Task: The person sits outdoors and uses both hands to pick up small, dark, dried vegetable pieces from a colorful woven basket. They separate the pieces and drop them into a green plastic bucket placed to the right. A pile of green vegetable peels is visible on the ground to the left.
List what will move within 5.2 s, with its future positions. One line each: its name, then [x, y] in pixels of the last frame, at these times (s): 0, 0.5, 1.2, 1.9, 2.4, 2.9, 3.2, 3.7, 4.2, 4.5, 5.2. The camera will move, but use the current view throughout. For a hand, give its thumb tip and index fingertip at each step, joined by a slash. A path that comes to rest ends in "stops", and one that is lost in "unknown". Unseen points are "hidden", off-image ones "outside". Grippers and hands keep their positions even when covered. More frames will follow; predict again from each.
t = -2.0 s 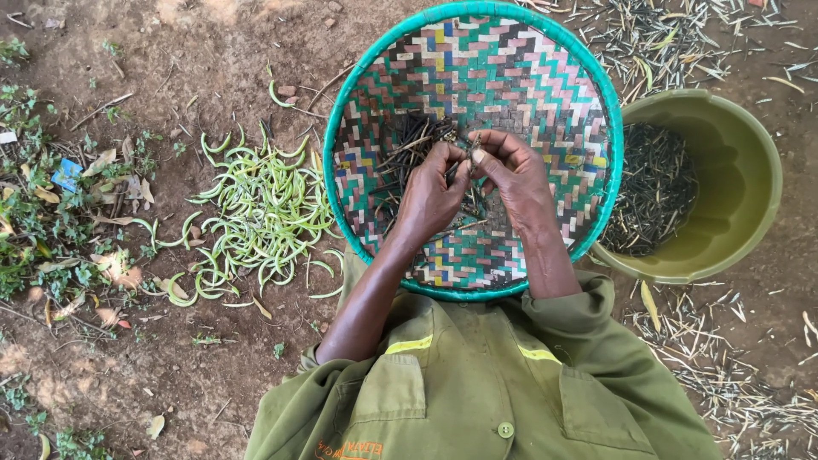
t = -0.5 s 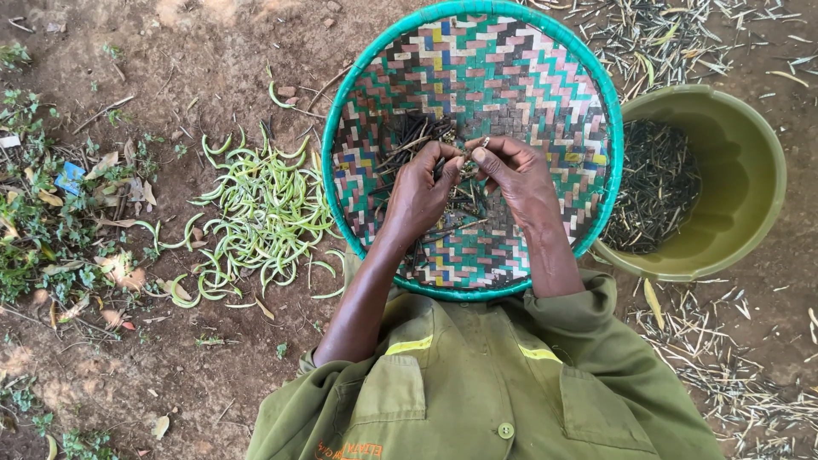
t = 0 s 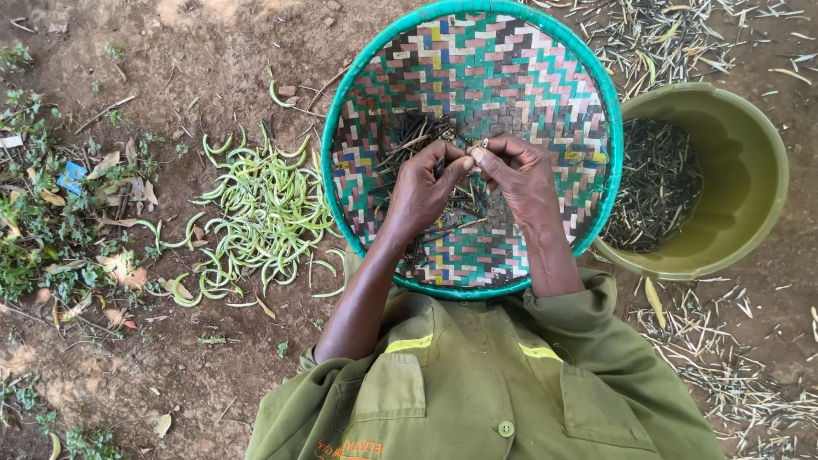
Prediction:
dark dried bean pod: [474, 148] [471, 159] [491, 154] hidden hidden hidden hidden hidden hidden hidden hidden
dark dried bean pod: hidden hidden hidden hidden [466, 122] [452, 121] [449, 132] [452, 135] stops
left hand: [467, 160]/[469, 165] [438, 149]/[444, 131] [441, 142]/[454, 142] [408, 132]/[463, 145] [425, 113]/[446, 115] [405, 97]/[426, 90] [447, 118]/[450, 114] [448, 118]/[447, 118] [454, 123]/[458, 119] [451, 125]/[453, 123] [451, 131]/[456, 133]
right hand: [475, 154]/[477, 153] [479, 153]/[480, 147] [501, 142]/[499, 141] [425, 162]/[426, 147] [491, 122]/[494, 119] [474, 127]/[472, 134] [455, 139]/[450, 134] [447, 143]/[445, 137] [453, 146]/[451, 136] [453, 148]/[450, 138] [459, 145]/[452, 142]

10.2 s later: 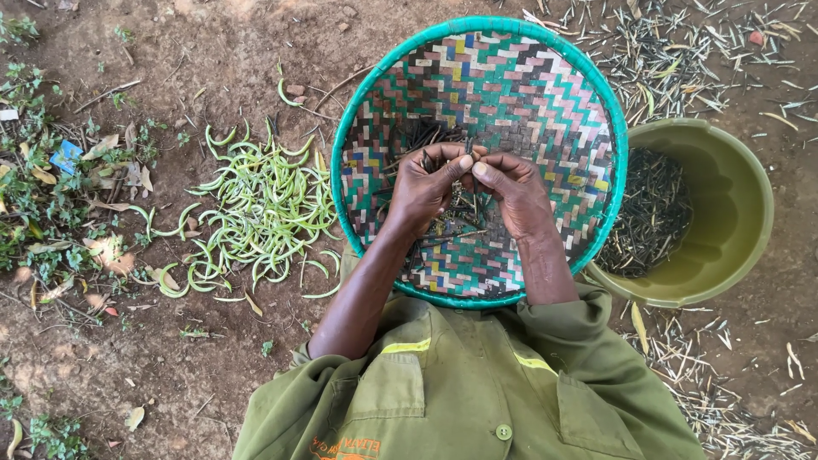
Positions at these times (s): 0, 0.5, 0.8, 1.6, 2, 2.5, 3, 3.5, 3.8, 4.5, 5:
dark dried bean pod: [472, 155] [473, 152] [471, 154] [461, 148] [457, 141] [465, 151] [465, 148] [461, 141] [464, 139] [466, 145] [466, 147]
right hand: [473, 166]/[470, 163] [479, 157]/[476, 159] [476, 159]/[473, 160] [473, 158]/[467, 157] [469, 166]/[467, 158] [474, 168]/[469, 163] [471, 164]/[473, 159] [477, 160]/[470, 157] [482, 156]/[473, 155] stops

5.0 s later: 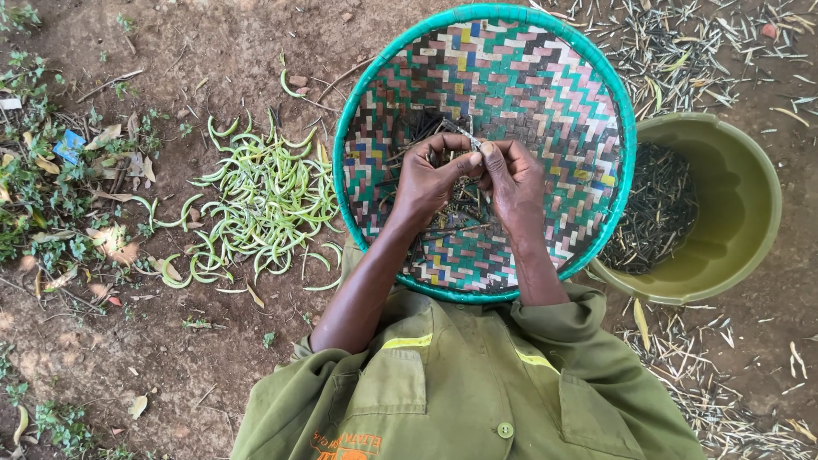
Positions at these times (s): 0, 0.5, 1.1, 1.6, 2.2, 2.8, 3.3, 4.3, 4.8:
dark dried bean pod: hidden hidden hidden hidden hidden [430, 153] [436, 161] [448, 178] [452, 168]
left hand: [480, 155]/[472, 141] [469, 134]/[466, 142] [470, 143]/[468, 147] [468, 138]/[466, 143] [443, 125]/[466, 123] [424, 113]/[446, 98] [459, 129]/[473, 110] [442, 167]/[446, 172] [445, 161]/[447, 160]
right hand: [488, 145]/[479, 151] [476, 157]/[470, 149] [463, 166]/[462, 156] [469, 158]/[470, 140] [728, 46]/outside [450, 135]/[455, 131] [458, 141]/[463, 141] [453, 182]/[447, 180] [465, 168]/[453, 167]

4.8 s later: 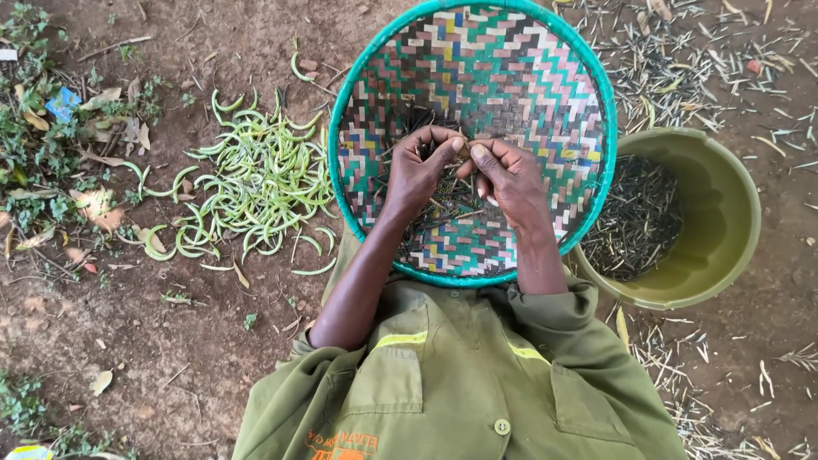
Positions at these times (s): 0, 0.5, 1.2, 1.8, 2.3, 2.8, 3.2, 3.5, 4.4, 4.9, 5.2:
dark dried bean pod: [465, 144] [457, 138] [499, 118] [473, 125] [465, 135] [463, 140] [467, 140] [470, 140] [467, 142] hidden hidden
left hand: [461, 135]/[462, 135] [452, 134]/[454, 137] [474, 116]/[476, 113] [470, 126]/[469, 122] [462, 128]/[463, 130] [459, 129]/[462, 130] [461, 134]/[464, 133] [464, 135]/[465, 140] [461, 137]/[464, 142] [418, 119]/[425, 115] [429, 112]/[438, 110]
right hand: [477, 147]/[465, 146] [462, 144]/[455, 146] [521, 117]/[516, 116] [473, 134]/[475, 130] [468, 139]/[467, 130] [466, 144]/[470, 134] [470, 145]/[475, 140] [468, 146]/[475, 140] [462, 148]/[472, 143] [625, 84]/[622, 73] [522, 113]/[521, 103]

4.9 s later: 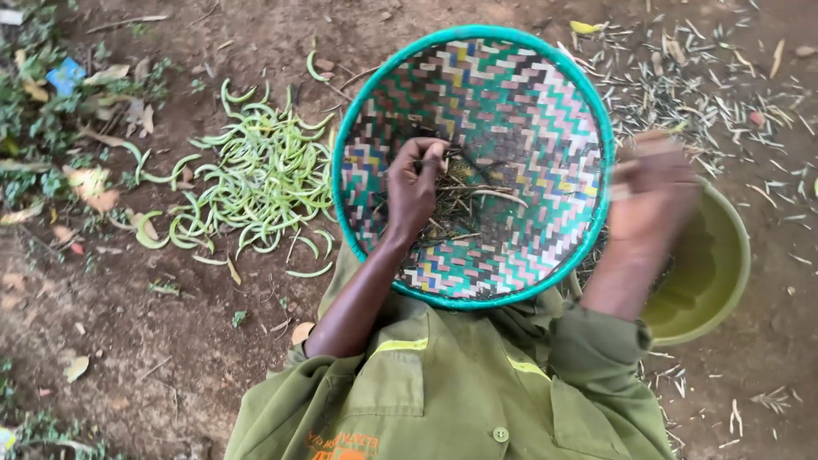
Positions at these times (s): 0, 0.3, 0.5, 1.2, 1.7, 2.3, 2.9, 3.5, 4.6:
dark dried bean pod: [476, 164] [476, 164] [476, 164] [486, 168] [486, 174] [503, 186] hidden hidden hidden
left hand: [437, 150]/[444, 147] [451, 146]/[459, 144] [455, 148]/[462, 147] [482, 164]/[482, 156] [465, 159]/[472, 152] [462, 152]/[483, 152] [473, 153]/[486, 145] [475, 164]/[469, 164] [474, 164]/[475, 155]
right hand: [645, 150]/[643, 138] [542, 161]/[543, 152] [498, 164]/[498, 155] [487, 178]/[486, 177] [501, 169]/[497, 161] [526, 168]/[522, 166] [463, 184]/[468, 176] [469, 180]/[469, 171] [472, 180]/[475, 171]

